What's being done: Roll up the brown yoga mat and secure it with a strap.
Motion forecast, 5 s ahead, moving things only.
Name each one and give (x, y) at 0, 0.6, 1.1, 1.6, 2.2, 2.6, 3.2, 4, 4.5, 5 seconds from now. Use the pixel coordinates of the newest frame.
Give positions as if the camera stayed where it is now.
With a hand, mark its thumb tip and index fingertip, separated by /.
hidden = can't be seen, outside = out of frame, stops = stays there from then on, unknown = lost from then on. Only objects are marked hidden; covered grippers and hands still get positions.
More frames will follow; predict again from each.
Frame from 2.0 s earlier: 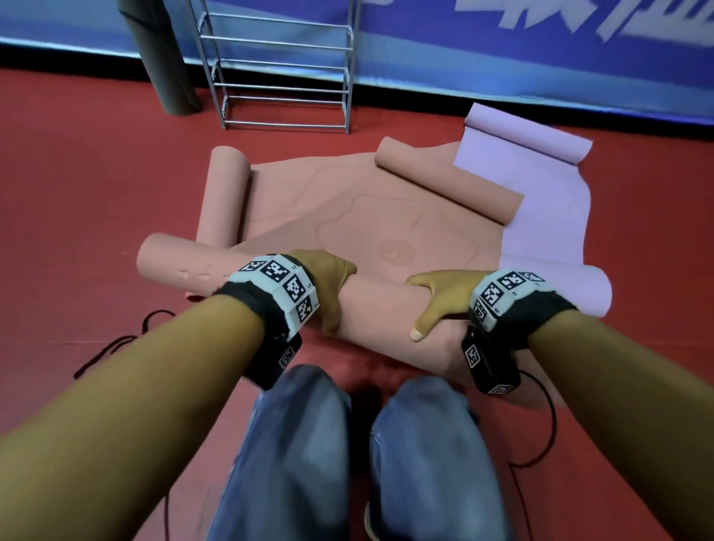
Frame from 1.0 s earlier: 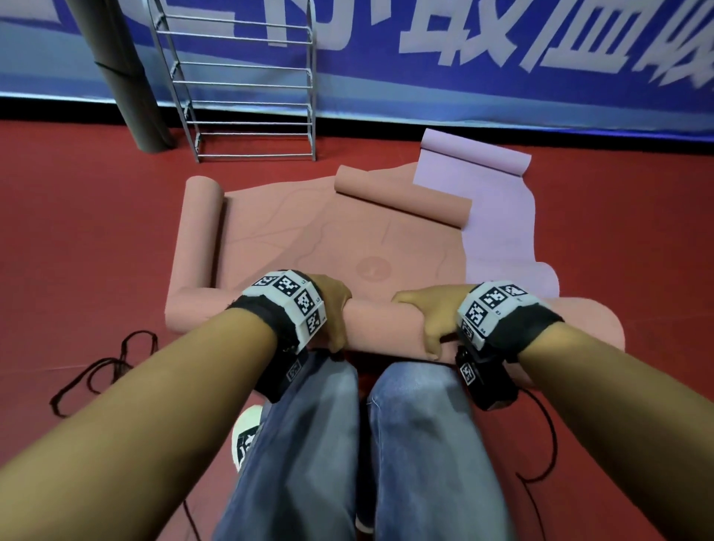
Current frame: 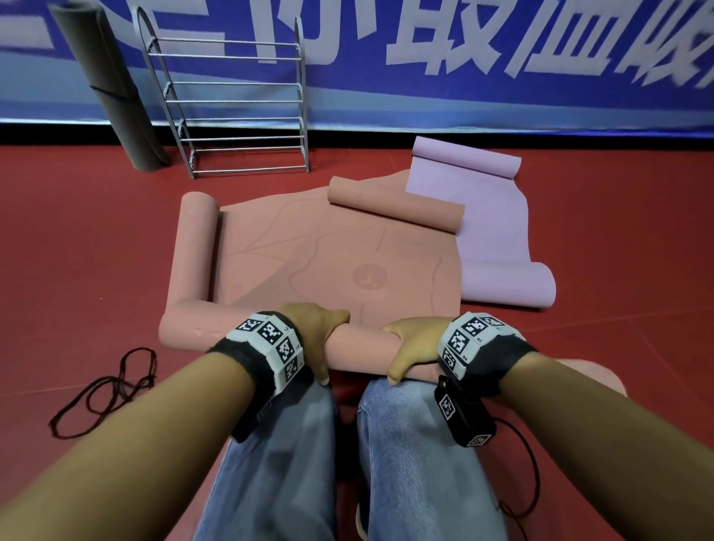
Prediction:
pinkish-brown yoga mat: (366, 345) (349, 357) (366, 351) (367, 347) (369, 351) (366, 345) (370, 337) (376, 361) (373, 355) (367, 344)
left hand: (325, 382)/(338, 336) (285, 409)/(309, 389) (328, 379)/(346, 326) (322, 378)/(329, 347) (327, 384)/(337, 338) (333, 381)/(346, 319) (332, 366)/(342, 328) (340, 404)/(358, 341) (340, 394)/(355, 342) (323, 383)/(341, 337)
right hand: (387, 385)/(375, 358) (374, 387)/(345, 344) (385, 389)/(379, 349) (388, 386)/(369, 338) (384, 390)/(368, 335) (390, 388)/(369, 329) (388, 381)/(370, 315) (403, 395)/(380, 354) (393, 406)/(365, 324) (384, 387)/(370, 314)

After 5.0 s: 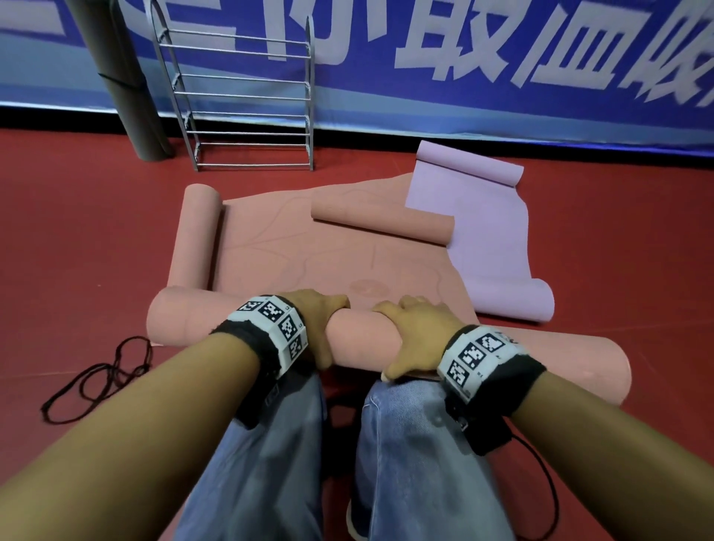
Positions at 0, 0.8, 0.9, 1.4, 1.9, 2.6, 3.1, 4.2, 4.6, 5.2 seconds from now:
pinkish-brown yoga mat: (368, 337) (369, 333) (370, 331) (378, 341) (366, 336) (322, 333) (334, 331) (342, 327) (342, 335) (339, 326)
left hand: (324, 373)/(343, 329) (332, 361)/(345, 320) (332, 357)/(344, 324) (335, 371)/(359, 316) (327, 373)/(332, 327) (287, 370)/(298, 311) (305, 372)/(318, 301) (288, 369)/(297, 346) (302, 379)/(311, 319) (299, 380)/(321, 296)
right hand: (384, 380)/(372, 308) (394, 366)/(369, 304) (395, 361)/(370, 306) (413, 377)/(379, 329) (382, 387)/(354, 303) (346, 366)/(314, 304) (353, 367)/(332, 302) (378, 349)/(353, 313) (372, 365)/(337, 297) (359, 368)/(336, 292)

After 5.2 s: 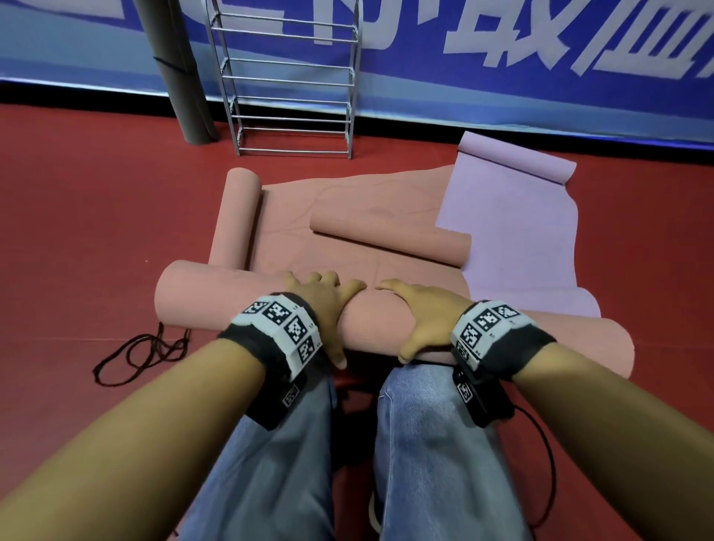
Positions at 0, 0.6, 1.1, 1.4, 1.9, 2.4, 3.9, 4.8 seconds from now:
pinkish-brown yoga mat: (379, 320) (378, 316) (389, 330) (386, 327) (389, 322) (387, 316) (392, 328) (389, 316)
left hand: (337, 371)/(362, 288) (340, 346)/(352, 303) (345, 362)/(369, 299) (348, 365)/(366, 305) (354, 366)/(374, 281) (353, 349)/(364, 293) (364, 369)/(378, 290) (351, 365)/(375, 273)
right hand: (398, 365)/(377, 285) (402, 347)/(382, 289) (420, 365)/(396, 314) (408, 366)/(381, 282) (405, 370)/(385, 281) (404, 359)/(386, 280) (410, 379)/(386, 288) (413, 360)/(383, 278)

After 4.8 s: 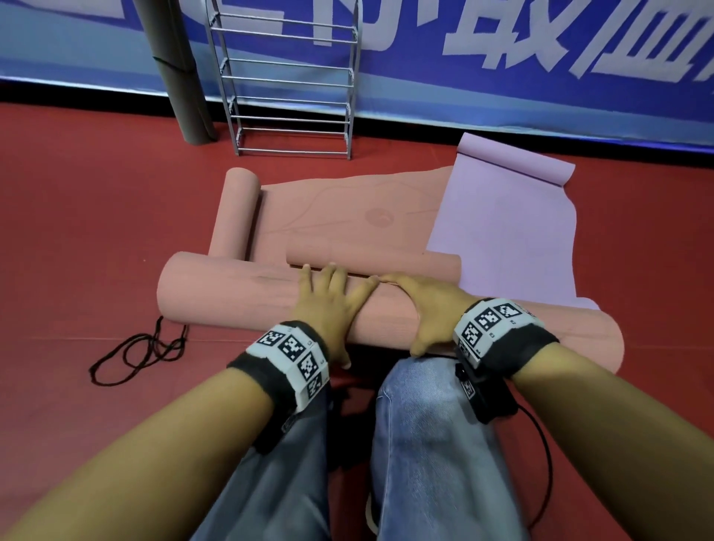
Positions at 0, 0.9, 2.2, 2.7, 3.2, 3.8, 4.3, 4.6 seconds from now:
left hand: (348, 364)/(372, 272) (336, 331)/(351, 297) (342, 344)/(369, 276) (343, 340)/(362, 292) (343, 359)/(369, 284) (349, 359)/(378, 283) (347, 363)/(369, 272) (348, 345)/(362, 284)
right hand: (410, 360)/(380, 277) (421, 351)/(389, 286) (402, 359)/(387, 269) (406, 350)/(390, 281) (420, 358)/(387, 291) (412, 371)/(385, 274) (409, 362)/(388, 269) (413, 352)/(387, 280)

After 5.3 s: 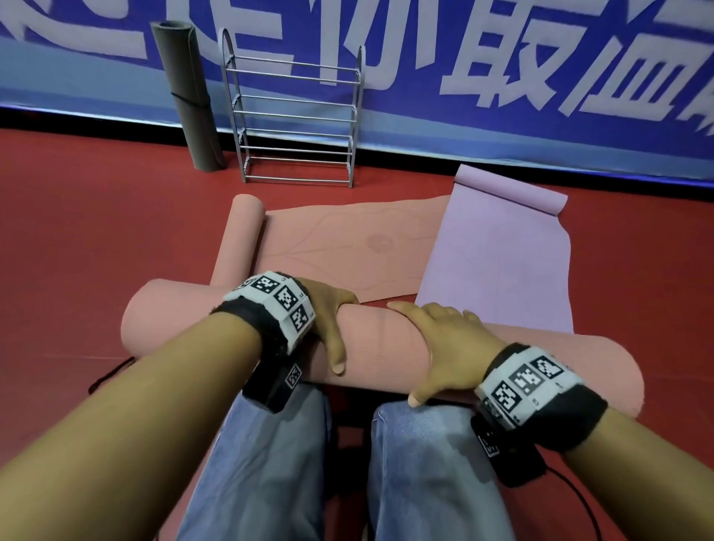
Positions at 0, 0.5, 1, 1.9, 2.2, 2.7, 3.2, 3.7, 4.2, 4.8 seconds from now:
pinkish-brown yoga mat: (382, 347) (382, 342) (375, 335) (385, 344) (380, 347) (378, 343) (377, 335) (376, 330) (378, 331) (383, 346)
left hand: (334, 377)/(360, 332) (341, 386)/(360, 300) (342, 369)/(366, 295) (342, 366)/(366, 318) (338, 376)/(362, 333) (346, 381)/(369, 302) (353, 373)/(365, 310) (344, 375)/(363, 293) (344, 364)/(364, 304) (345, 394)/(378, 304)
right hand: (409, 404)/(391, 301) (412, 385)/(385, 302) (399, 384)/(386, 295) (422, 374)/(393, 319) (409, 386)/(378, 300) (398, 389)/(376, 300) (396, 391)/(383, 291) (393, 374)/(379, 286) (402, 371)/(381, 294) (415, 387)/(382, 303)

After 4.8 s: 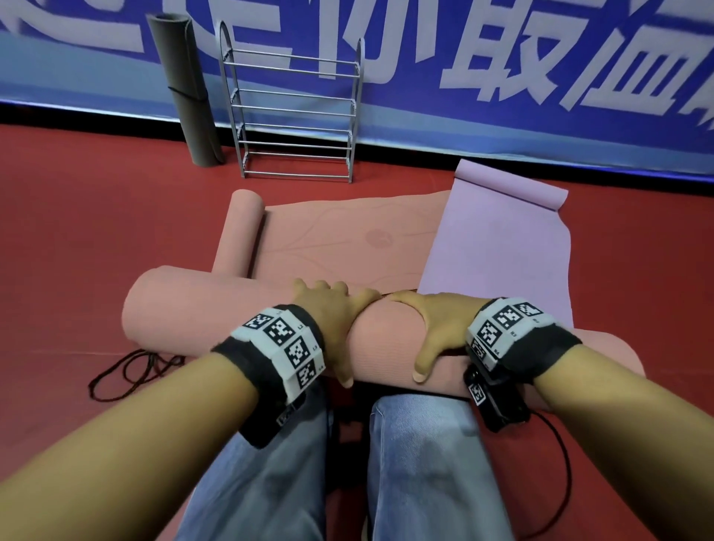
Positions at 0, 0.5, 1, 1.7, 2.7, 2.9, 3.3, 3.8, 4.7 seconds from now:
pinkish-brown yoga mat: (384, 340) (383, 331) (384, 324) (382, 329) (385, 333) (386, 331) (384, 325) (384, 327) (391, 330)
left hand: (345, 389)/(378, 299) (356, 365)/(375, 293) (340, 370)/(364, 281) (345, 353)/(355, 305) (348, 377)/(383, 293) (346, 372)/(383, 283) (348, 373)/(376, 277) (351, 361)/(374, 293) (350, 374)/(377, 276)
right hand: (416, 381)/(382, 298) (405, 379)/(390, 290) (399, 366)/(383, 278) (410, 364)/(385, 290) (413, 393)/(394, 285) (413, 388)/(394, 284) (405, 374)/(394, 277) (413, 367)/(391, 286) (405, 385)/(396, 283)

